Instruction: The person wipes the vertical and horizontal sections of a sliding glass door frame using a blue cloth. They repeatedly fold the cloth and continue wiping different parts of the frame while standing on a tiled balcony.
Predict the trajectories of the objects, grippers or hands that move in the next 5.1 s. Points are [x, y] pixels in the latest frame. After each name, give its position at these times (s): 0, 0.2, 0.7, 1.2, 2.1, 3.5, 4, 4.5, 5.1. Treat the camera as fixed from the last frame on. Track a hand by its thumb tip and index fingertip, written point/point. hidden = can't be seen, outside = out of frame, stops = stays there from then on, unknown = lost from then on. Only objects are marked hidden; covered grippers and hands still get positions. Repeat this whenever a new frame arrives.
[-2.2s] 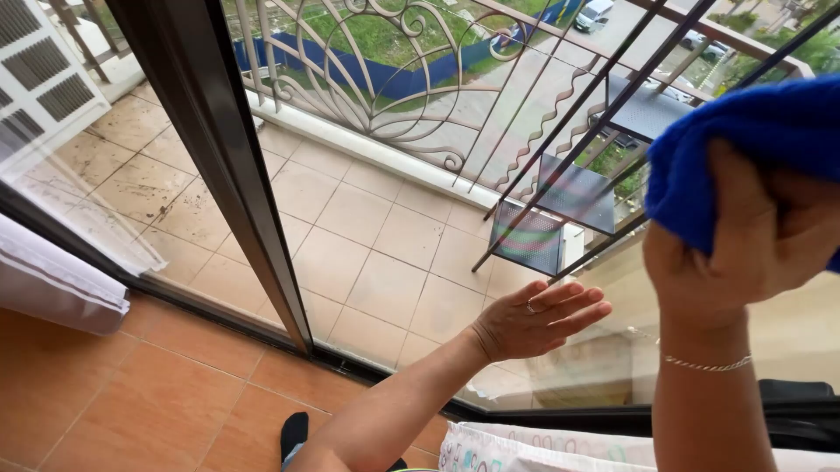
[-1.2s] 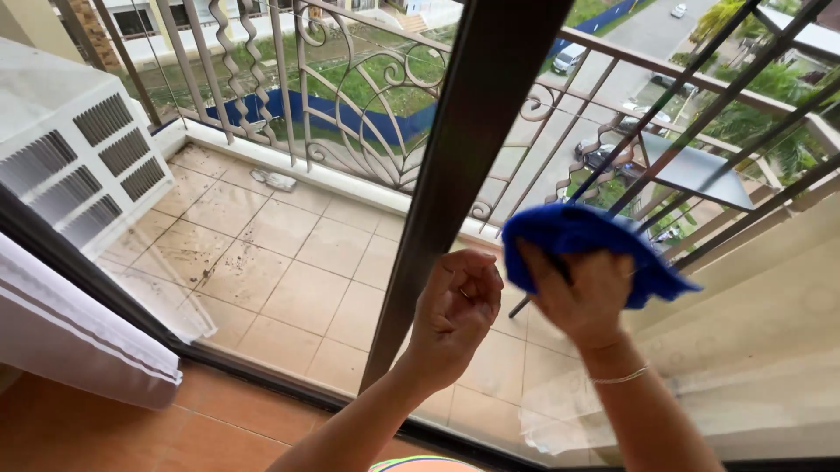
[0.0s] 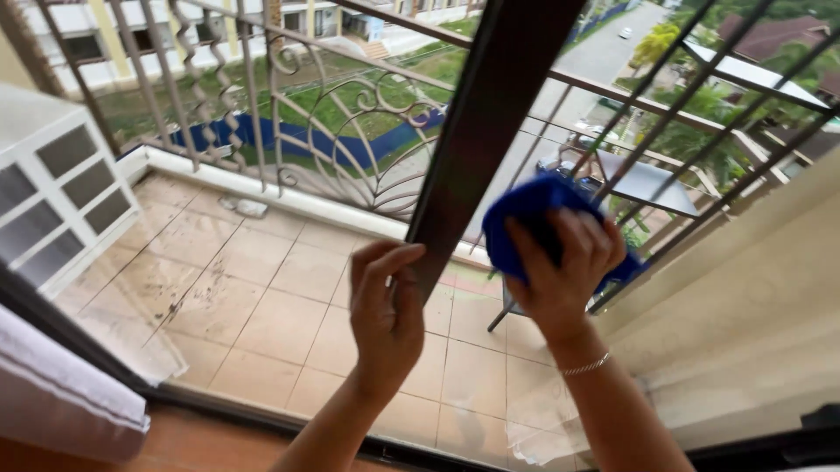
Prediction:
blue cloth: [551, 223] [521, 244] [654, 78] [522, 279] [614, 70] [509, 233] outside [497, 328] [646, 314]
left hand: [405, 272]/[420, 244] [429, 261]/[428, 222] [450, 256]/[436, 217] [460, 253]/[451, 216] [421, 317]/[409, 282] [438, 280]/[415, 247] [431, 275]/[412, 247] [434, 268]/[416, 245] [433, 268]/[414, 245]
right hand: [500, 282]/[508, 225] [485, 268]/[475, 246] [587, 116]/[593, 65] [486, 295]/[480, 283] [578, 96]/[595, 60] [480, 282]/[479, 234] outside [489, 340]/[469, 324] [597, 326]/[621, 303]

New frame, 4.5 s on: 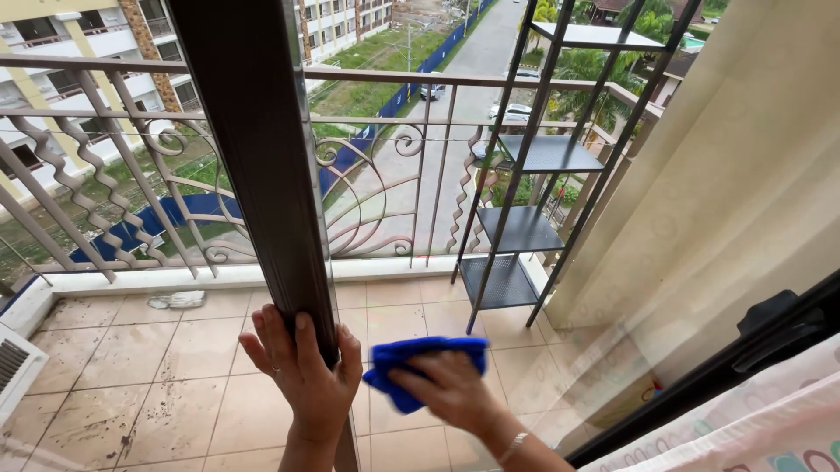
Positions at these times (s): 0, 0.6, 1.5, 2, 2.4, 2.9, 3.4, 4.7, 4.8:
blue cloth: [423, 364] [559, 296] [426, 325] [423, 274] [461, 345] [646, 311] [719, 322] [838, 260] outside
left hand: [337, 329]/[304, 316] [333, 331]/[300, 318] [341, 330]/[310, 319] [341, 336]/[309, 321] [336, 343]/[301, 329] [381, 356]/[352, 339] [586, 290]/[594, 256] [556, 313]/[553, 285] [552, 316]/[548, 289]
right hand: [419, 380]/[394, 372] [522, 323]/[532, 294] [405, 353]/[384, 347] [388, 329]/[376, 281] [441, 364]/[433, 363] [624, 324]/[643, 309] [695, 335]/[723, 320] [808, 279]/[832, 257] outside

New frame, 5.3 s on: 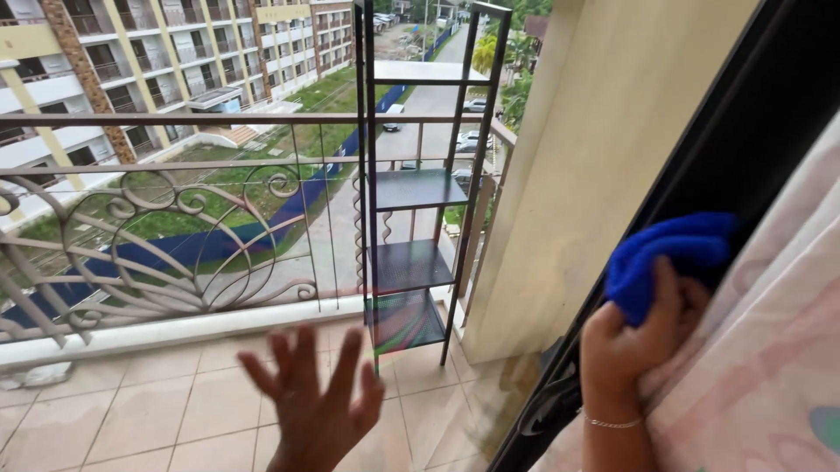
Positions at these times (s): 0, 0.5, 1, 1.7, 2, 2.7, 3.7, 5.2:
blue cloth: [667, 260] [679, 221] [491, 331] [363, 374] [404, 156] [292, 256] hidden [497, 356]
left hand: [373, 363]/[355, 330] [399, 328]/[386, 287] [398, 338]/[387, 301] [378, 414]/[358, 379] [362, 416]/[363, 388] [359, 421]/[364, 391] unknown
right hand: [637, 301]/[662, 262] [635, 249]/[678, 214] [456, 382]/[461, 337] [343, 411]/[319, 402] [356, 240]/[359, 156] [255, 323]/[237, 277] [610, 346]/[623, 324] [543, 389]/[553, 367]

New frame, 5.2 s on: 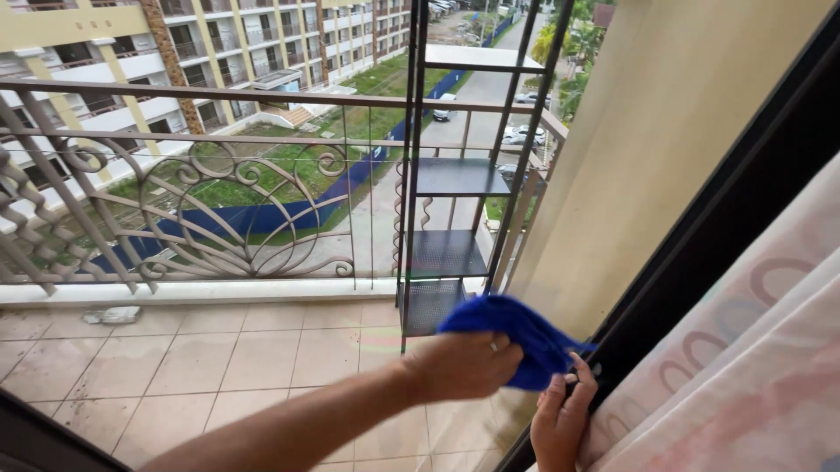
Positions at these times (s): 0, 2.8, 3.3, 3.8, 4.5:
blue cloth: [514, 338] outside [172, 380] outside outside
left hand: [511, 358]/[503, 358] [57, 182]/[30, 124] [169, 392]/[181, 393] outside outside

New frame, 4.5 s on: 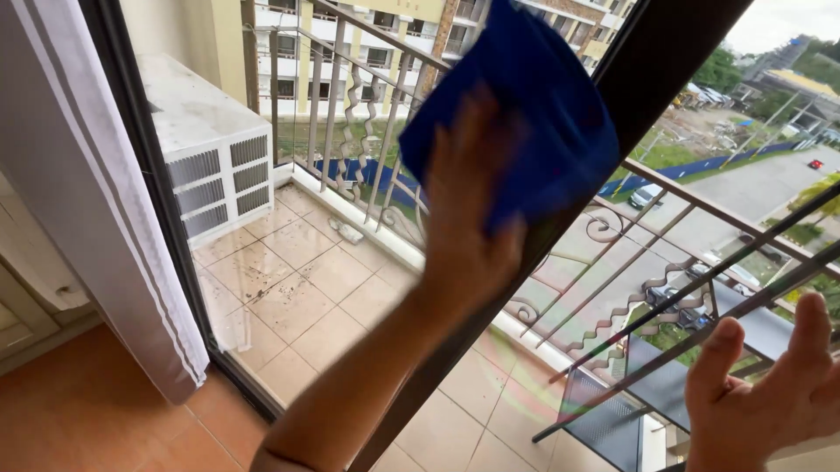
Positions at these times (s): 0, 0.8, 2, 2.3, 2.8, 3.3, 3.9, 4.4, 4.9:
blue cloth: [514, 118] [455, 312] [439, 340] [454, 310] [480, 277] [466, 250] [466, 281] [500, 289] [489, 309]
left hand: [523, 202]/[517, 124] [511, 354]/[515, 320] [482, 370]/[493, 347] [503, 344]/[518, 322] [540, 323]/[551, 285] [516, 310]/[516, 244] [506, 342]/[495, 268] [544, 307]/[568, 270] [444, 327]/[437, 294]
right hand: [736, 316]/[810, 297] [738, 332]/[812, 314] [740, 344]/[819, 329] [740, 345]/[818, 333] [734, 351]/[810, 337] [733, 349]/[806, 333] [740, 350]/[811, 335] [657, 406]/[688, 394] [473, 353]/[524, 313]

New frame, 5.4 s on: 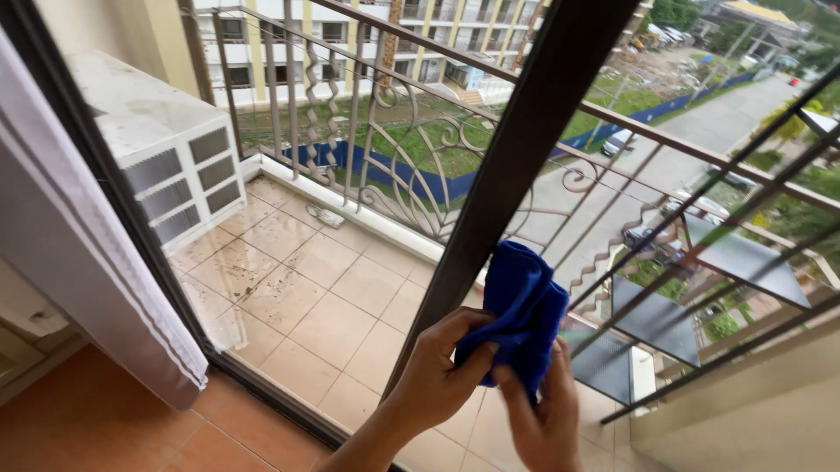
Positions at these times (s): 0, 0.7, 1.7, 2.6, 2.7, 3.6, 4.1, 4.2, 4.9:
blue cloth: [517, 319] [628, 431] [636, 438] [579, 382] [574, 381] [585, 351] [614, 339] [616, 327] [602, 220]
left hand: [490, 343]/[500, 328] [610, 454]/[633, 385] [574, 381]/[571, 373] [581, 408]/[575, 378] [563, 399]/[568, 376] [527, 331]/[557, 302] [555, 334]/[596, 313] [542, 334]/[580, 313] [473, 291]/[471, 259]
right hand: [504, 367]/[517, 344] [633, 454]/[649, 430] [739, 463]/[746, 460] [576, 424]/[587, 385] [581, 420]/[581, 384] [631, 399]/[639, 383] [532, 360]/[563, 337] [530, 344]/[583, 318] [531, 268]/[550, 197]

